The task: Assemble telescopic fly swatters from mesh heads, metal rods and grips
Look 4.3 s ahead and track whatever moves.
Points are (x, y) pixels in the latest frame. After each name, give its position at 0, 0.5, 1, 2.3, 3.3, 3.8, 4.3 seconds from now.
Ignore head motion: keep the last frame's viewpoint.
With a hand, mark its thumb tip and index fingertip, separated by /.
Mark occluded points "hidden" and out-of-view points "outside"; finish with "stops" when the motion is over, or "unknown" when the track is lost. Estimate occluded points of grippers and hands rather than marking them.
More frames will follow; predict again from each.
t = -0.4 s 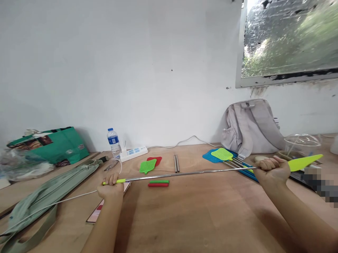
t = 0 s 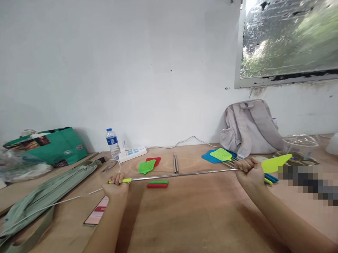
neon yellow telescopic fly swatter: (203, 173) (186, 171) (182, 172) (178, 172) (184, 174) (183, 178) (186, 173)
left hand: (111, 177)/(109, 183) (100, 181)/(99, 186) (94, 180)/(96, 185) (108, 176)/(112, 179) (127, 173)/(133, 180) (143, 176)/(150, 184) (152, 168)/(156, 173)
right hand: (249, 159)/(255, 171) (231, 157)/(229, 160) (257, 153)/(257, 151) (228, 166)/(227, 166) (223, 171)/(222, 169) (205, 179)/(202, 175) (207, 174)/(204, 171)

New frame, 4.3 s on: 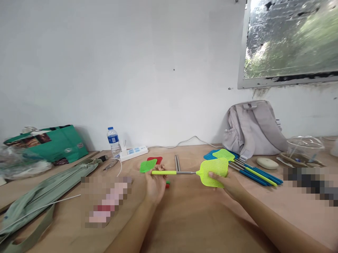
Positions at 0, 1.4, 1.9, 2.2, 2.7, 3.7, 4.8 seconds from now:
neon yellow telescopic fly swatter: (190, 172) (221, 189) (218, 164) (208, 154) (233, 158) (240, 164) (240, 164)
telescopic metal rod: (178, 163) (178, 163) (178, 163) (178, 163) (178, 163) (178, 163) (189, 152)
left hand: (154, 167)/(159, 172) (203, 202)/(199, 204) (200, 190)/(200, 184) (180, 183)/(181, 180) (159, 175)/(161, 172) (144, 175)/(149, 165) (145, 171)/(144, 168)
right hand: (210, 174)/(207, 171) (221, 174)/(225, 190) (200, 177)/(199, 180) (219, 168)/(218, 162) (241, 165)/(238, 163) (181, 170)/(179, 171) (191, 158)/(191, 166)

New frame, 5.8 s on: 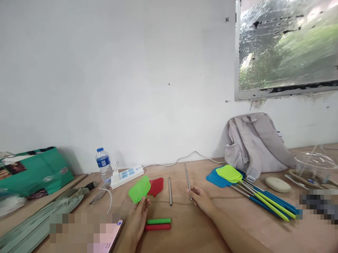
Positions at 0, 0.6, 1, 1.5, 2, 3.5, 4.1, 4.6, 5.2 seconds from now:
green mesh swatter head: (139, 190) (136, 193) (140, 198) (147, 204) (168, 212) (168, 208) (174, 209) (173, 206) (207, 171)
telescopic metal rod: (188, 182) (196, 181) (195, 184) (195, 216) (208, 238) (208, 247) (213, 249) outside (235, 225)
right hand: (187, 189)/(191, 194) (192, 186)/(192, 188) (194, 180)/(192, 191) (199, 225)/(196, 223) (215, 248)/(208, 241) (211, 252)/outside (214, 244)/outside (212, 234)/(211, 252) (229, 205)/(223, 212)

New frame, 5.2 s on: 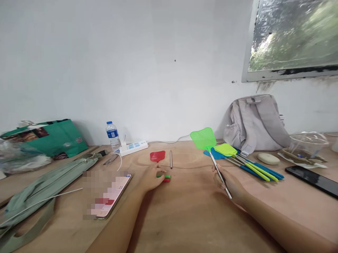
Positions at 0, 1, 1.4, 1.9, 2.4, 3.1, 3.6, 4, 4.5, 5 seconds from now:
green mesh swatter head: (203, 138) (211, 138) (208, 139) (232, 144) (258, 175) (255, 173) (255, 178) (258, 185) (240, 175) hidden
telescopic metal rod: (220, 176) (220, 176) (219, 176) (213, 175) (209, 175) (209, 176) (213, 185) (216, 189) (203, 178) (202, 179)
green handle grip: (166, 176) (167, 177) (167, 176) (167, 175) (172, 173) (185, 180) (196, 189) (205, 192) (194, 184) (186, 179)
left hand: (163, 176)/(167, 174) (165, 176)/(168, 179) (164, 176)/(166, 178) (167, 176)/(171, 176) (170, 175)/(176, 175) (183, 181)/(189, 177) (198, 191)/(203, 188) (205, 194)/(207, 193) (190, 185)/(197, 179) (194, 183)/(193, 178)
right hand: (218, 166)/(213, 172) (217, 165)/(212, 168) (216, 166)/(212, 170) (213, 170)/(213, 169) (221, 165)/(214, 174) (218, 167)/(213, 172) (215, 177)/(219, 190) (217, 181)/(221, 194) (204, 173)/(212, 180) unknown

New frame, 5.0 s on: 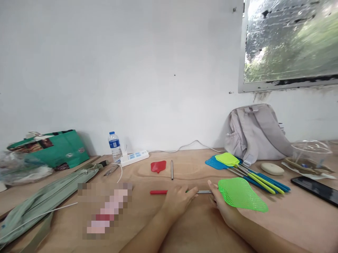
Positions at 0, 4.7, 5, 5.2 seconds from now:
telescopic metal rod: (204, 192) (169, 185) stops

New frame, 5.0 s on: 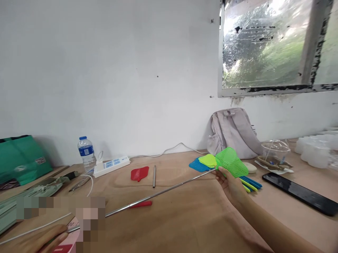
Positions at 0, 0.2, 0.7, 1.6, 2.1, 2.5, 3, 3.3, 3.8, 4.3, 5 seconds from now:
green mesh swatter head: (231, 162) (234, 164) (245, 159) (229, 170) (230, 176) (225, 184) (223, 184) (224, 183) (239, 181) (224, 159) (248, 180)
telescopic metal rod: (151, 197) (152, 197) (163, 183) (149, 175) (144, 173) (130, 174) (125, 174) (128, 176) (150, 183) (138, 168) (153, 177)
green handle grip: hidden hidden hidden (51, 184) (43, 173) (20, 165) (21, 164) (21, 170) (72, 187) (62, 176) (69, 178)
right hand: (219, 169)/(221, 168) (221, 168)/(225, 171) (232, 161)/(231, 163) (217, 166)/(219, 168) (214, 172)/(214, 173) (210, 177)/(212, 181) (210, 176)/(209, 181) (210, 176)/(210, 180) (208, 169)/(211, 176) (232, 160)/(227, 155) (208, 171)/(203, 173)

